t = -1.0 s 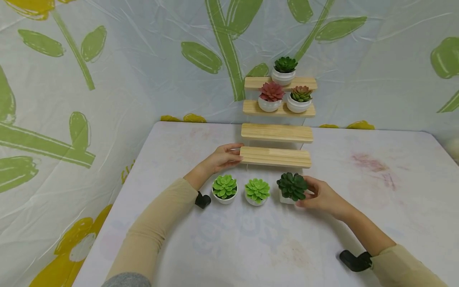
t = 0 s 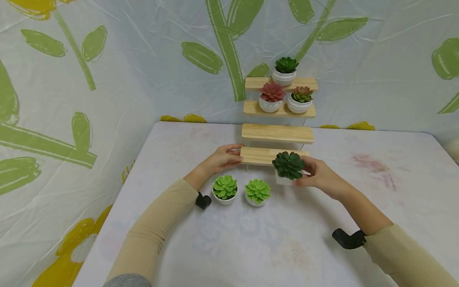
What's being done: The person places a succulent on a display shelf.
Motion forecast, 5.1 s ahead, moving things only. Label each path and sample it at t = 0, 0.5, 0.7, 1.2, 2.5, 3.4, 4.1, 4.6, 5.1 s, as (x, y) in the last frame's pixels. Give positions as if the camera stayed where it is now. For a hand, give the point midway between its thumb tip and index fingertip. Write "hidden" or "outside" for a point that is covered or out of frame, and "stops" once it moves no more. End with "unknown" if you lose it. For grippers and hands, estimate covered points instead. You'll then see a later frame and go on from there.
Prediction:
dark green succulent in square white pot: (288, 168) (279, 149) (275, 142) (270, 132) (261, 121) stops
right hand: (297, 172) (289, 153) (286, 146) (281, 134) (277, 122) (272, 123) (279, 127) (282, 137) (282, 159)

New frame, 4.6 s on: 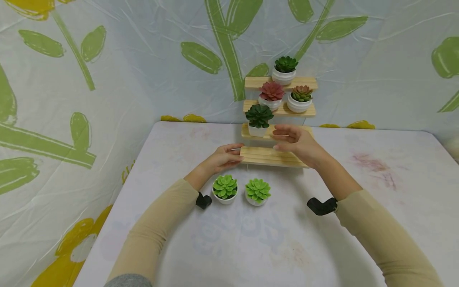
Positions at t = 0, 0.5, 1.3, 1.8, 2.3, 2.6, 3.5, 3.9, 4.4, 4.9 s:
light green succulent in round white pot: (257, 192) (257, 192) (257, 192) (257, 192) (257, 192) (258, 192) (266, 179) (273, 169) (284, 152) (290, 140)
right hand: (282, 137) (282, 159) (273, 187) (267, 193) (264, 194) (266, 193) (273, 181) (280, 169) (290, 153) (296, 140)

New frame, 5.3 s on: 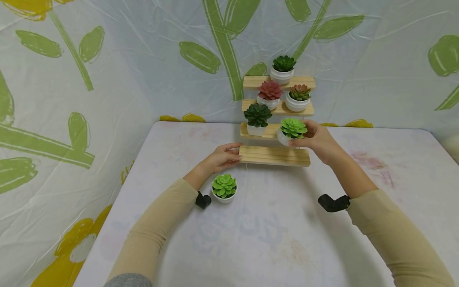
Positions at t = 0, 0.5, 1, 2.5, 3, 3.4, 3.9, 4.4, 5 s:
light green succulent in round white pot: (292, 132) (292, 126) stops
right hand: (297, 132) (299, 125) (298, 124) (309, 130) (305, 147) (295, 157) (273, 168) (252, 180) (238, 187)

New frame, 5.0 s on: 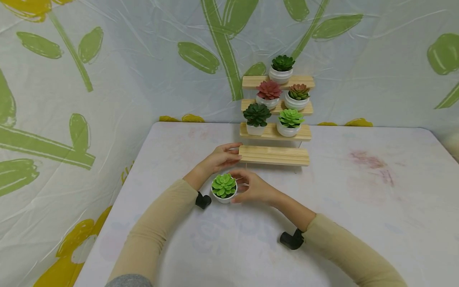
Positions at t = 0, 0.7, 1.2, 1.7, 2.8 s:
bright green succulent in wide round white pot: (224, 188) (225, 187) (234, 181) (245, 172) (270, 149)
right hand: (237, 186) (233, 189) (243, 183) (253, 174) (278, 148)

